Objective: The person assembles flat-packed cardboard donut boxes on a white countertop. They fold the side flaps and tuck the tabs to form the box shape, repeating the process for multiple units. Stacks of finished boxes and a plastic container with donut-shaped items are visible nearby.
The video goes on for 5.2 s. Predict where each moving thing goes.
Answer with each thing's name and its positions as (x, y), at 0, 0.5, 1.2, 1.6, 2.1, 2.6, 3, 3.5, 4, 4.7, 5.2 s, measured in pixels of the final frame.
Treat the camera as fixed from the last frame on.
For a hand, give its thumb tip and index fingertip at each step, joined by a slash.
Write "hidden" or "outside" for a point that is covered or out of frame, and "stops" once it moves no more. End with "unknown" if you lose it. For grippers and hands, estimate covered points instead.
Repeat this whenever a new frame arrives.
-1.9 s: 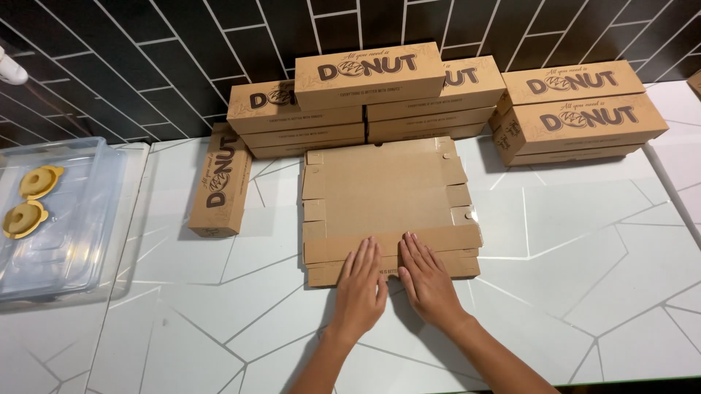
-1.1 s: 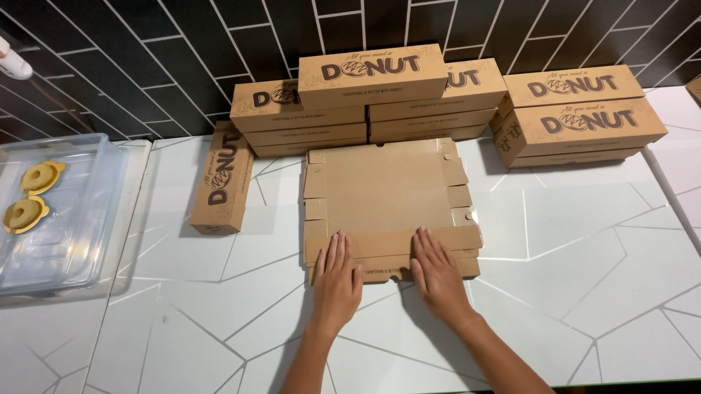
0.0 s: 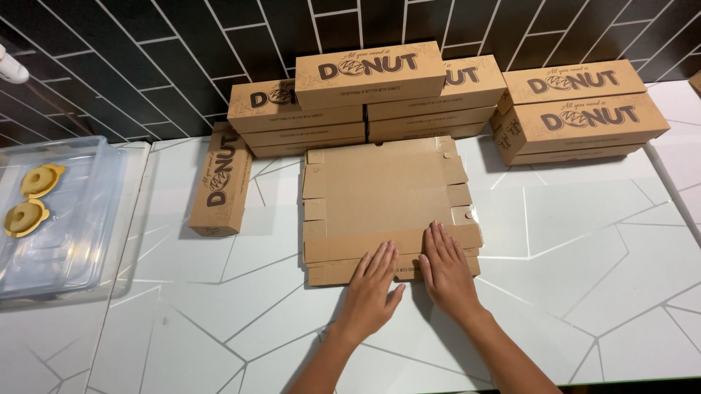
left hand: (405, 284)/(400, 249) (379, 269)/(355, 237) (389, 272)/(364, 238) (388, 273)/(365, 237) (404, 281)/(388, 243) (391, 276)/(364, 239) (382, 272)/(357, 237) (392, 280)/(358, 236) (390, 281)/(358, 238) (392, 282)/(361, 240) (402, 293)/(400, 254)
right hand: (422, 258)/(426, 229) (421, 258)/(426, 229) (425, 257)/(434, 228) (423, 258)/(427, 230) (407, 266)/(406, 238) (414, 262)/(418, 233) (410, 263)/(415, 234) (416, 264)/(420, 234) (398, 273)/(400, 241) (411, 266)/(414, 236) (407, 270)/(408, 239)

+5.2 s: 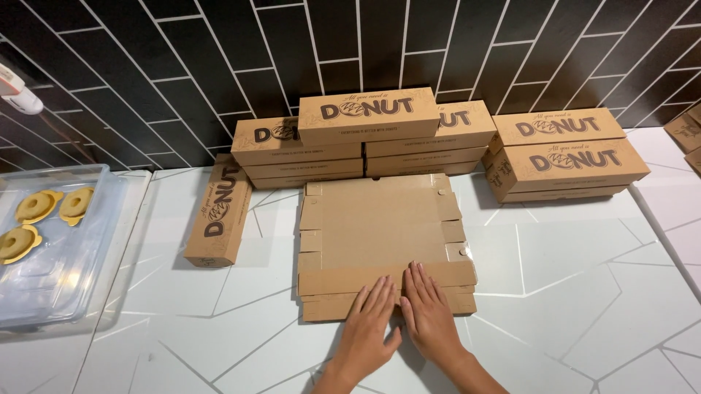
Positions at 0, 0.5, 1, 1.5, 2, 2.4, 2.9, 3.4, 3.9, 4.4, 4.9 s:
left hand: (400, 324)/(398, 284) (380, 307)/(349, 269) (354, 300)/(328, 269) (382, 321)/(384, 280) (391, 314)/(382, 279) (396, 314)/(375, 275) (354, 297)/(340, 266) (377, 303)/(362, 270) (404, 316)/(387, 276) (376, 305)/(354, 267) (379, 303)/(355, 267)
right hand: (404, 300)/(405, 270) (404, 300)/(406, 270) (405, 301)/(406, 271) (384, 317)/(381, 284) (403, 303)/(405, 272) (416, 296)/(420, 266) (409, 299)/(409, 270) (409, 300)/(410, 269) (408, 300)/(408, 269) (379, 317)/(375, 285) (383, 311)/(382, 278)

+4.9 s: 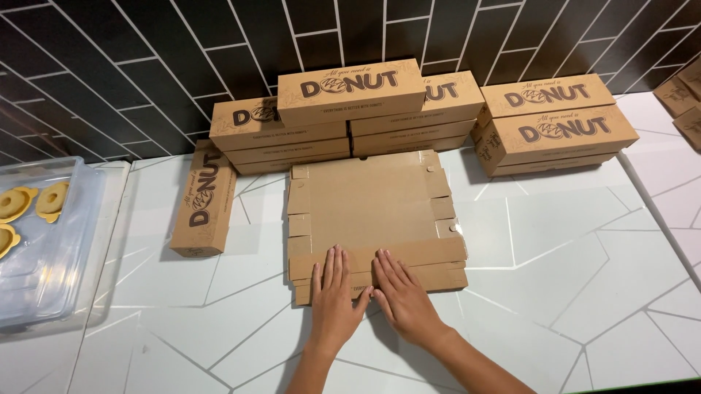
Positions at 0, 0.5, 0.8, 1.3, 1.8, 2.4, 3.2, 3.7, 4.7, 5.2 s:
left hand: (371, 285)/(345, 251) (401, 302)/(385, 260) (365, 287)/(343, 252) (397, 299)/(377, 259) (375, 286)/(348, 250) (353, 279)/(325, 249) (381, 292)/(373, 257) (383, 292)/(376, 255) (382, 289)/(359, 252) (388, 297)/(373, 256)
right hand: (374, 293)/(372, 260) (404, 273)/(408, 242) (405, 273)/(408, 243) (405, 273)/(408, 243) (404, 273)/(408, 243) (404, 273)/(407, 243) (389, 280)/(399, 244) (400, 272)/(412, 239) (394, 277)/(398, 244) (394, 277)/(398, 244)

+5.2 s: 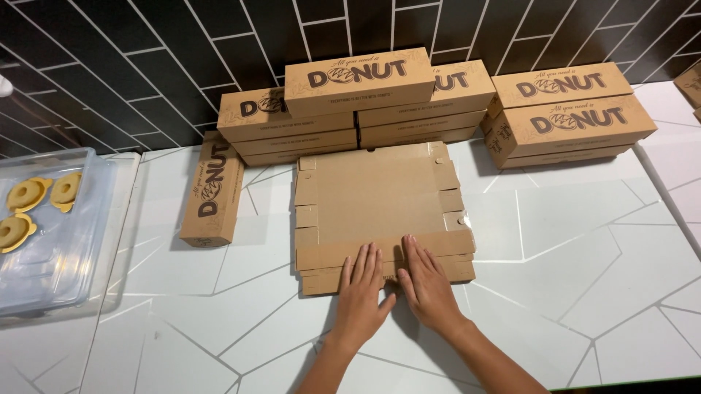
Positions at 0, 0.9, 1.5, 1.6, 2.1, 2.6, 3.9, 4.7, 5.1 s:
left hand: (396, 291)/(381, 250) (399, 288)/(385, 251) (363, 273)/(336, 240) (386, 281)/(363, 244) (366, 275)/(339, 244) (399, 290)/(385, 253) (328, 284)/(327, 272) (306, 205)/(294, 196) (311, 204)/(299, 197)
right hand: (402, 271)/(406, 238) (420, 263)/(429, 232) (406, 271)/(410, 239) (405, 272)/(409, 240) (406, 271)/(410, 239) (415, 270)/(422, 237) (453, 267)/(449, 256) (450, 184)/(460, 169) (450, 180)/(457, 176)

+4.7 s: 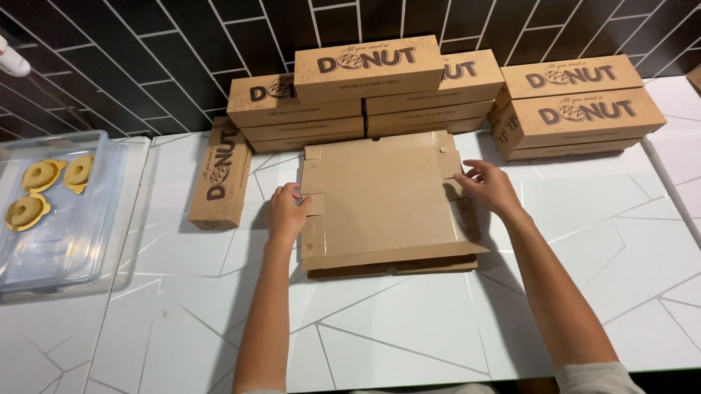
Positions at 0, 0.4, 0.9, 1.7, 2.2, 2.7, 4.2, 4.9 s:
flat cardboard donut box blank: (383, 201) (389, 201) (383, 192) (408, 224) (376, 252) (383, 232) (382, 202) (384, 199)
left hand: (310, 197)/(299, 189) (315, 197)/(304, 190) (304, 195)/(299, 185) (345, 220)/(355, 200) (401, 282)/(378, 231) (379, 245)/(376, 217) (373, 192)/(367, 169) (350, 184)/(339, 162)
right hand: (455, 180)/(465, 165) (454, 176)/(462, 172) (445, 190)/(447, 158) (491, 189)/(468, 163) (411, 236)/(409, 197) (400, 262)/(402, 224) (393, 179)/(399, 158) (395, 176)/(405, 156)

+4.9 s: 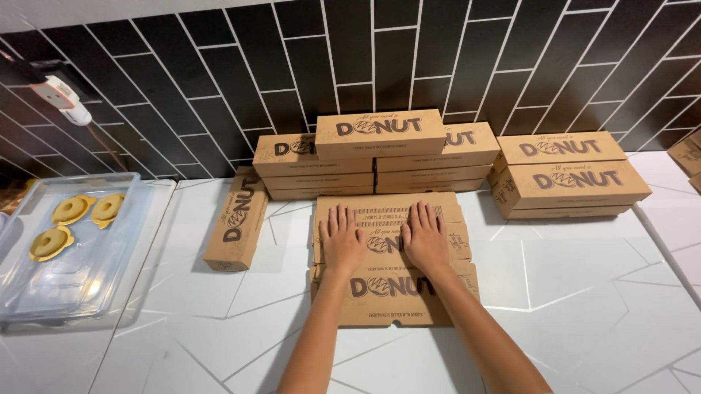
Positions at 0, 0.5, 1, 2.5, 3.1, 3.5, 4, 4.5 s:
left hand: (359, 230)/(350, 210) (362, 231)/(352, 210) (380, 234)/(368, 212) (368, 230)/(359, 210) (373, 233)/(361, 211) (374, 232)/(361, 211) (373, 233)/(361, 212) (405, 235)/(399, 215)
right hand: (403, 226)/(412, 207) (403, 226)/(412, 208) (403, 226)/(412, 208) (376, 236)/(376, 217) (394, 230)/(400, 211) (380, 232)/(381, 213) (383, 231)/(387, 212) (416, 226)/(425, 208)

